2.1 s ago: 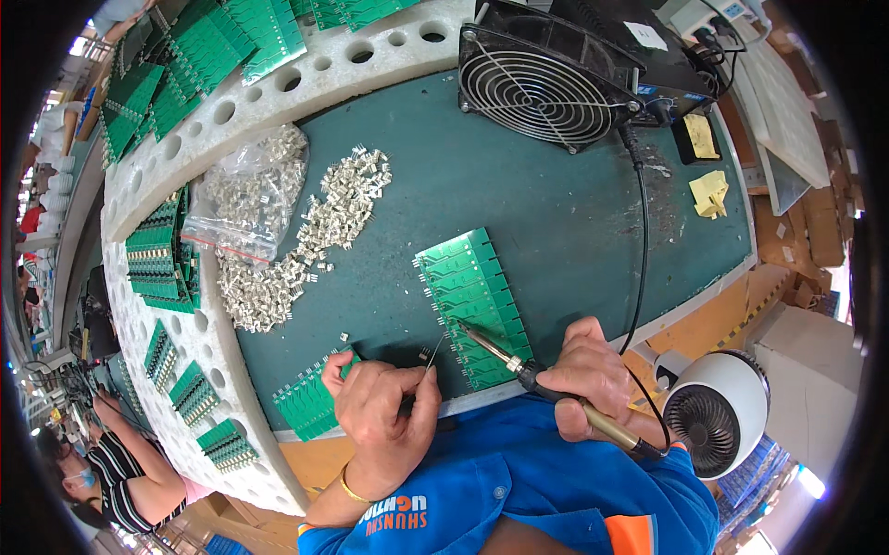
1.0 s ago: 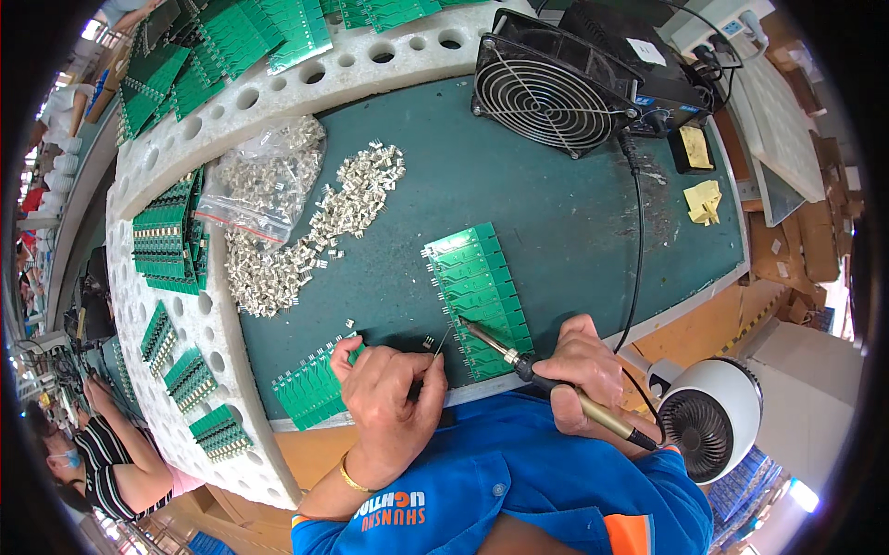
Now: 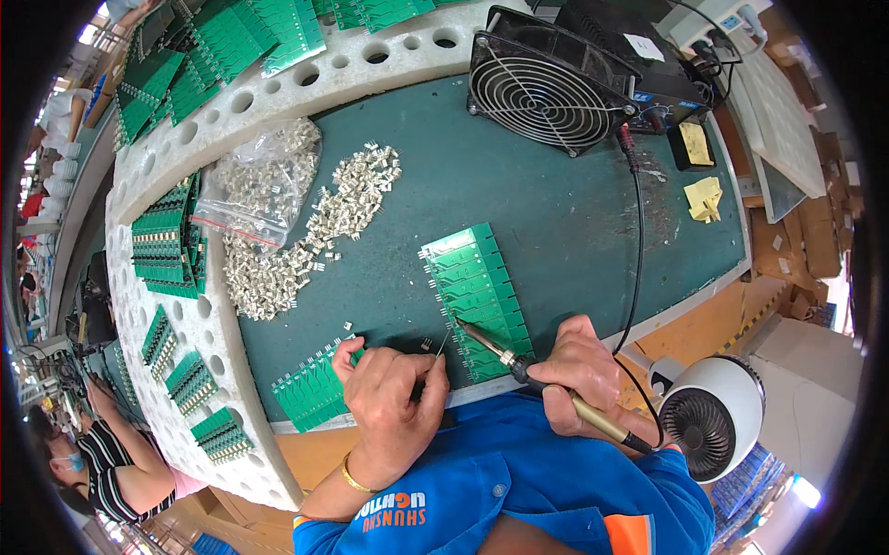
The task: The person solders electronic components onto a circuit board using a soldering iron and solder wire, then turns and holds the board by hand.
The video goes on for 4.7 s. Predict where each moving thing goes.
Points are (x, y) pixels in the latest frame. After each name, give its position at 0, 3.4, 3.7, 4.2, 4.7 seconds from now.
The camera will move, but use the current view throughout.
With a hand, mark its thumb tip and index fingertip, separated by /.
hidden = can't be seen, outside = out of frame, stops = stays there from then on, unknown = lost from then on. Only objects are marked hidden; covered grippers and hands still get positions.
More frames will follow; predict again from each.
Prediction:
right hand: (534, 386)/(532, 372) (535, 414)/(539, 381) (537, 413)/(538, 384) (539, 395)/(536, 385) (539, 396)/(536, 385)

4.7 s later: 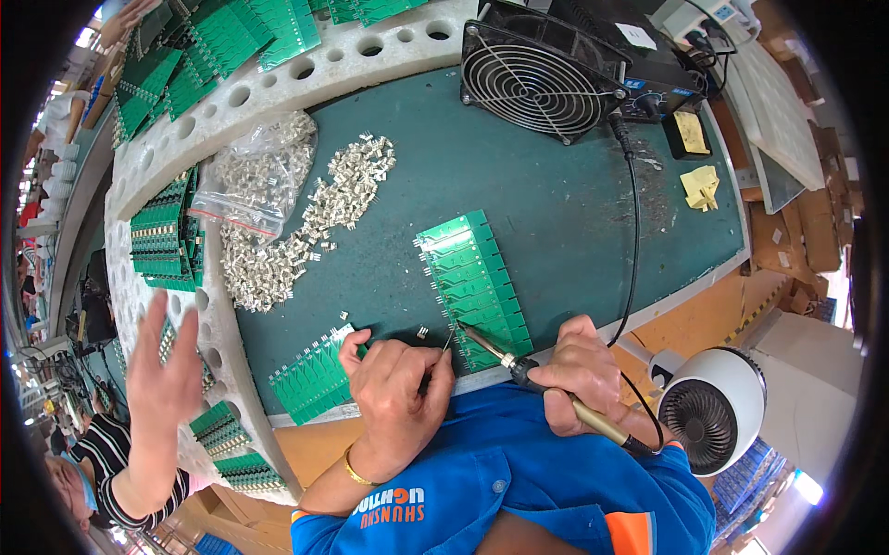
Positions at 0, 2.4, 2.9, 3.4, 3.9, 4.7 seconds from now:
soldering iron with black and gold handle: (543, 383) (540, 395) (542, 393) (546, 396) (550, 398) (552, 401)
right hand: (537, 386)/(533, 374) (526, 420)/(530, 390) (531, 416)/(534, 389) (540, 416)/(541, 388) (546, 415)/(545, 388) (548, 412)/(544, 390)

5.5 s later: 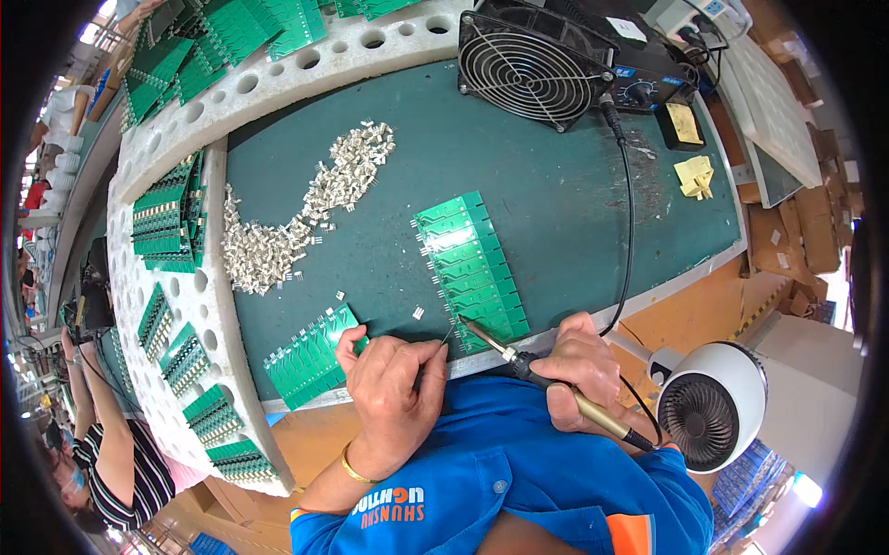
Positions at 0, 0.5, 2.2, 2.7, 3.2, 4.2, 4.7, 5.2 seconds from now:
soldering iron with black and gold handle: (545, 377) (542, 378) (537, 393) stops
right hand: (538, 387)/(536, 369) (537, 395)/(534, 369) (526, 413)/(530, 381) (525, 412)/(530, 382) (530, 417)/(534, 386) (534, 407)/(536, 385) (538, 404)/(536, 383) (530, 416)/(532, 390)

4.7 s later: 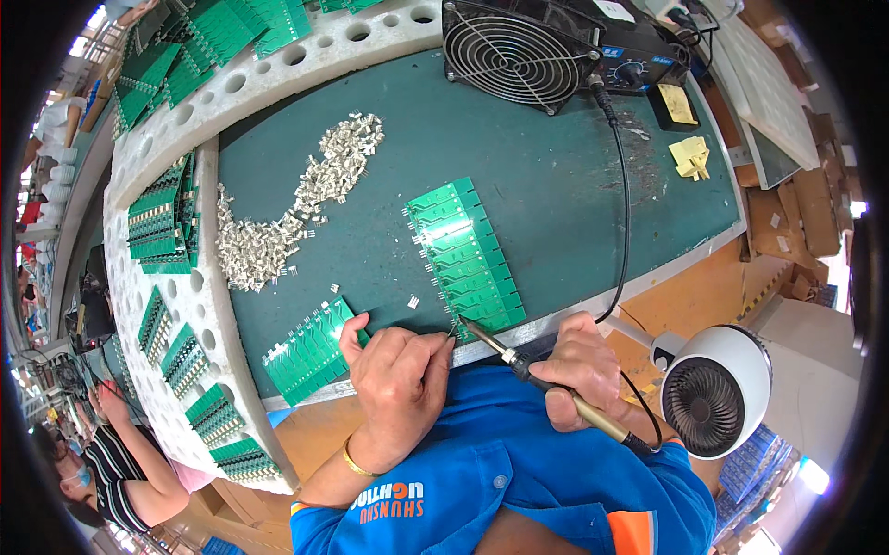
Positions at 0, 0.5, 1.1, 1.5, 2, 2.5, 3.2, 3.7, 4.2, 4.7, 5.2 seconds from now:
soldering iron with black and gold handle: (542, 382) (541, 384) (540, 385) (540, 389) (542, 389) (543, 390) (545, 390) (550, 385) (558, 349) (567, 335) (570, 320)
left hand: (443, 340)/(441, 344) (447, 341)/(443, 343) (449, 338)/(445, 340) (449, 344)/(445, 344) (448, 344)/(445, 344) (449, 343)/(445, 343) (447, 342)/(443, 342) (434, 343)/(419, 349) (426, 342)/(422, 342) (431, 343)/(426, 342) (434, 342)/(433, 336)
right hand: (538, 391)/(535, 370) (530, 404)/(532, 377) (528, 407)/(532, 376) (529, 411)/(532, 382) (529, 413)/(532, 383) (529, 414)/(534, 384) (533, 417)/(535, 384) (549, 406)/(544, 376) (561, 343)/(558, 340) (557, 327)/(554, 326) (552, 315)/(550, 311)

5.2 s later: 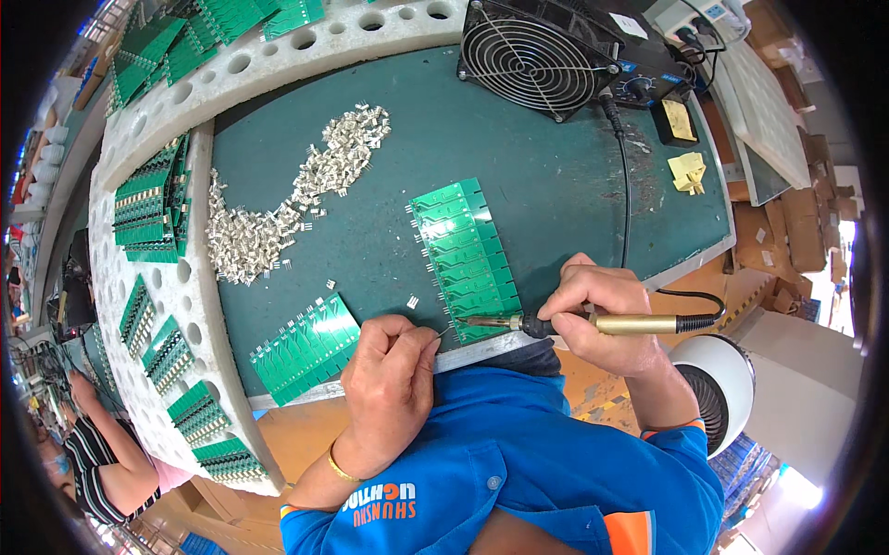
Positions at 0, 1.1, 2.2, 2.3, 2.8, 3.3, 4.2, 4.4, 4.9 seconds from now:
soldering iron with black and gold handle: (569, 325) (562, 385) (552, 388) (551, 388) (552, 387) (551, 387) (551, 388) (551, 389) (547, 396)
thin silver solder wire: (442, 333) (444, 352) (440, 356) (445, 355) (445, 353) (447, 351) stops
left hand: (429, 343)/(429, 338) (438, 360)/(430, 364) (440, 361)/(432, 365) (441, 363)/(433, 365) (440, 362)/(432, 363) (440, 363)/(435, 365) (441, 360)/(436, 362) (444, 355)/(438, 359) (442, 351)/(435, 356)
right hand: (551, 320)/(550, 315) (553, 403)/(550, 375) (541, 385)/(541, 377) (542, 383)/(542, 377) (542, 382)/(541, 378) (541, 383)/(541, 376) (543, 383)/(543, 378) (543, 387)/(541, 378) (537, 399)/(537, 384)

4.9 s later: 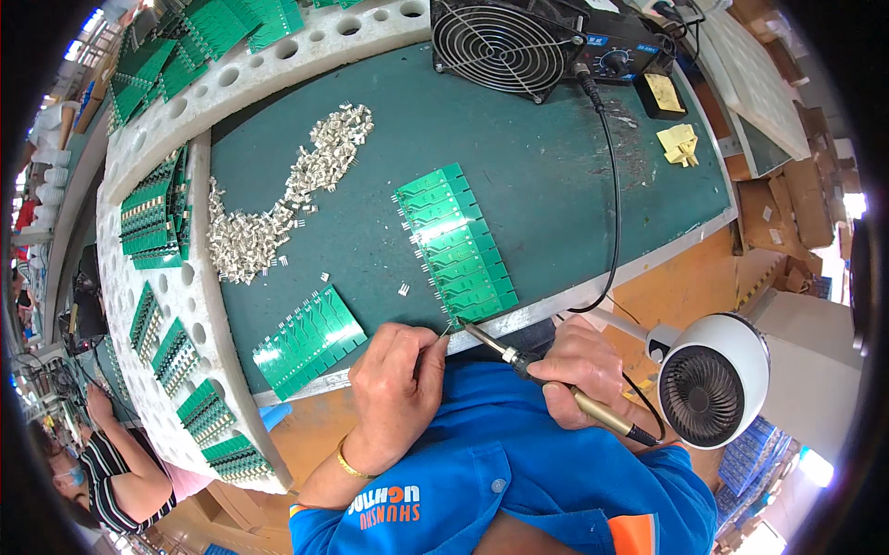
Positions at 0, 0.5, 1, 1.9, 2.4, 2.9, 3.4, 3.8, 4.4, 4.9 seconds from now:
soldering iron with black and gold handle: (546, 379) (544, 379) (540, 386) (544, 390) (540, 388) (542, 388) (554, 384) (549, 344) (558, 292) (556, 291)
thin silver solder wire: (444, 332) (446, 332) (450, 333) (449, 333) (451, 332) (450, 331) (436, 335) (428, 345) (430, 348) hidden
left hand: (439, 339)/(431, 344) (442, 338)/(433, 342) (444, 340)/(435, 343) (442, 342)/(435, 344) (443, 341)/(436, 344) (442, 339)/(435, 343) (436, 342)/(425, 344) (428, 347)/(414, 348) (431, 351)/(418, 354) (442, 354)/(430, 354)
right hand: (536, 382)/(534, 366) (533, 385)/(533, 366) (525, 403)/(531, 379) (530, 404)/(535, 384) (525, 410)/(531, 383) (526, 408)/(532, 382) (548, 403)/(546, 375) (560, 372)/(545, 335) (611, 299)/(561, 281) (609, 291)/(561, 278)

